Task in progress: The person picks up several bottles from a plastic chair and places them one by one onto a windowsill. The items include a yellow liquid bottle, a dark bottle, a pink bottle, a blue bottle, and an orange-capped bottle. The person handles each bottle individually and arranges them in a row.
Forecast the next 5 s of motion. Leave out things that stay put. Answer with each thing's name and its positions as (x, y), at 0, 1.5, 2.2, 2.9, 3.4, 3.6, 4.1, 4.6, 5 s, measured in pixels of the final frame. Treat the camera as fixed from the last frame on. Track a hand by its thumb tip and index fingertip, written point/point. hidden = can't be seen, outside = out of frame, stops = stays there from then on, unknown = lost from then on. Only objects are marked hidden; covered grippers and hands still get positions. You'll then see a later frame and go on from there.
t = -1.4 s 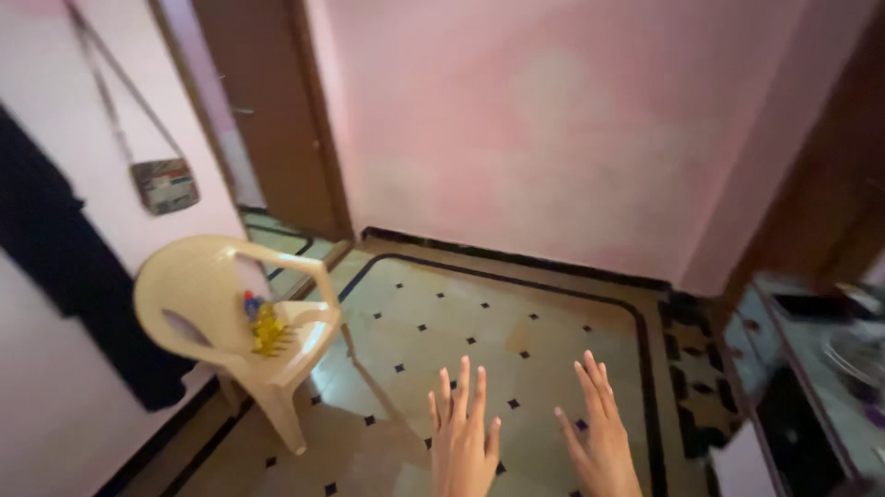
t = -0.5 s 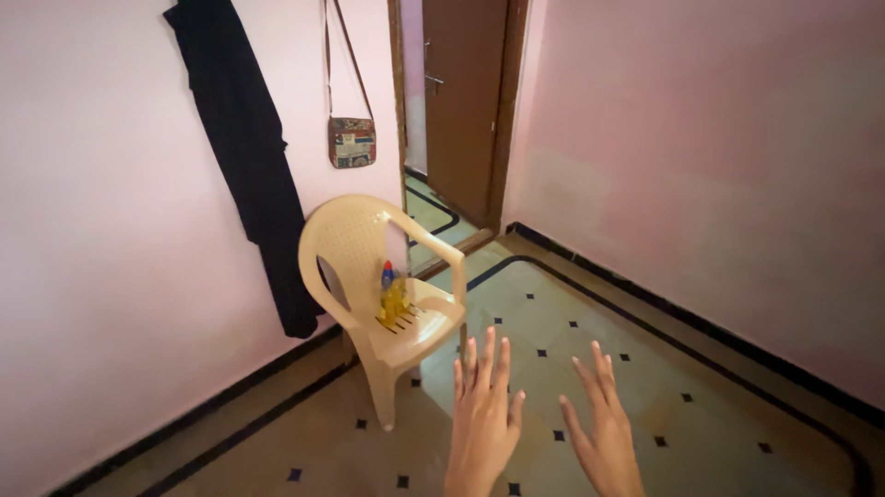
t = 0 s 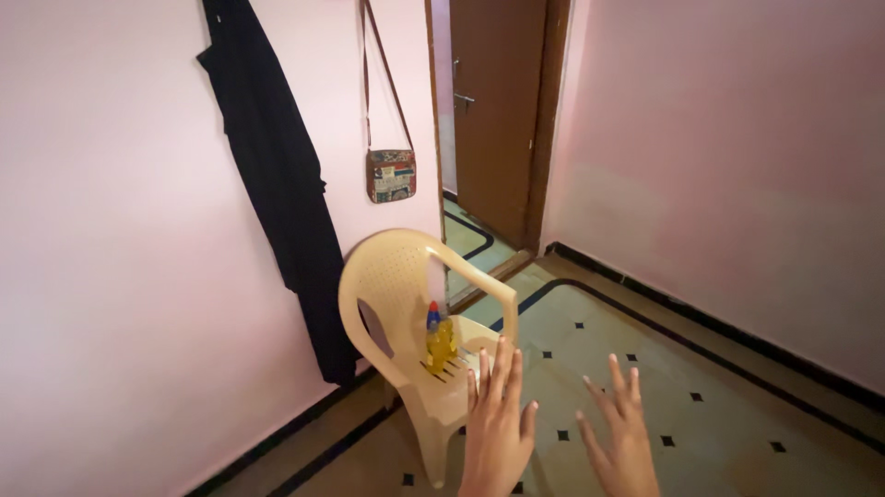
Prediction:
large yellow dish soap bottle with grey cap: (447, 335) (447, 335) (447, 335) (447, 335) (447, 335) (451, 299) (456, 313) (467, 300) (446, 233)
left hand: (531, 404)/(515, 350) (414, 213)/(409, 187) (412, 238)/(412, 219) (438, 301)/(443, 282) (436, 315)/(442, 297) (437, 311)/(441, 294) (434, 312)/(437, 294) (435, 312)/(434, 290) (462, 276)/(449, 254)
right hand: (579, 415)/(586, 378) (434, 212)/(444, 195) (434, 252)/(442, 236) (455, 303)/(462, 292) (456, 311)/(454, 300) (455, 306)/(452, 299) (463, 316)/(462, 310) (472, 302)/(475, 298) (454, 239)/(460, 234)

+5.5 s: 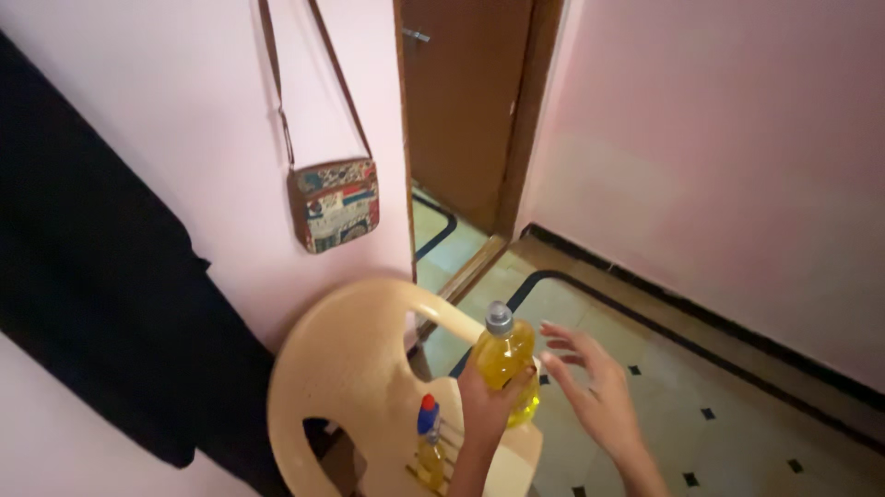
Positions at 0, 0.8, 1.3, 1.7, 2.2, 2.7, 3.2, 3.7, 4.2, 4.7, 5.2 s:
large yellow dish soap bottle with grey cap: (507, 366) (656, 422) outside outside hidden hidden hidden hidden hidden hidden hidden
left hand: (532, 371)/(507, 343) (706, 465)/(691, 403) outside outside unknown
right hand: (546, 356)/(547, 328) (622, 489)/(650, 439) outside outside unknown

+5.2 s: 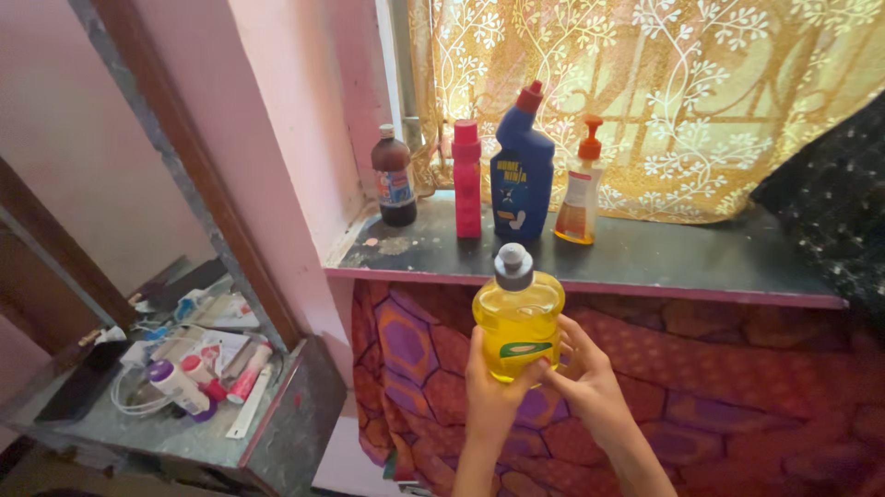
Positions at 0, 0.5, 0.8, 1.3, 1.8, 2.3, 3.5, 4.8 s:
large yellow dish soap bottle with grey cap: (519, 324) (506, 215) (513, 199) (513, 191) (503, 192) (541, 191) (695, 185) (715, 181)
left hand: (545, 359)/(512, 323) (527, 240)/(489, 225) (524, 224)/(487, 209) (522, 235)/(485, 218) (517, 240)/(480, 218) (541, 246)/(513, 222) (671, 236)/(656, 217) (676, 260)/(686, 207)
right hand: (538, 366)/(544, 313) (521, 253)/(515, 210) (519, 241)/(515, 203) (521, 250)/(517, 203) (515, 253)/(510, 210) (535, 259)/(544, 202) (664, 246)/(703, 197) (690, 236)/(714, 199)

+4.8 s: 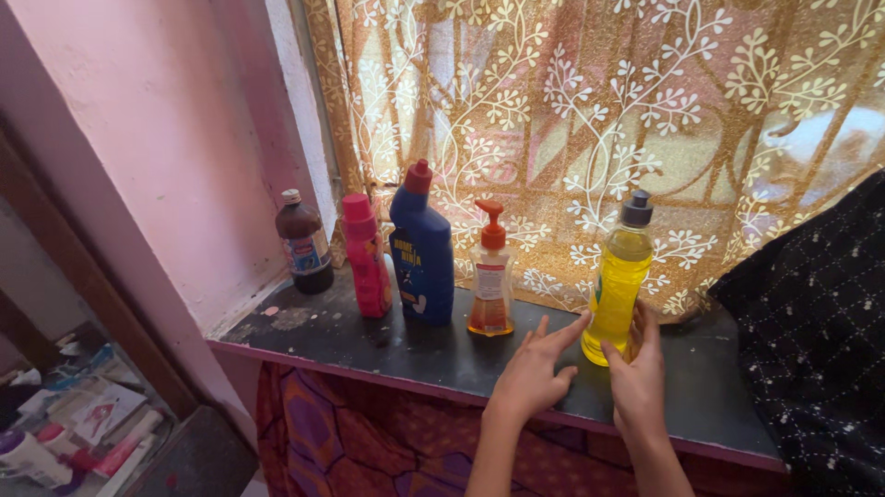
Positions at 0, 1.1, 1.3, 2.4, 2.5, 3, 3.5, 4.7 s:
left hand: (575, 373)/(589, 311) (571, 382)/(583, 316) (572, 382)/(583, 315) (566, 377)/(565, 311) (566, 375)/(562, 310) (563, 352)/(544, 315) (549, 348)/(536, 315) outside
right hand: (602, 342)/(635, 299) (590, 337)/(624, 297) (589, 336)/(619, 299) (588, 337)/(629, 304) (588, 338)/(629, 305) (570, 336)/(625, 287) (548, 339)/(568, 289) outside/(355, 492)

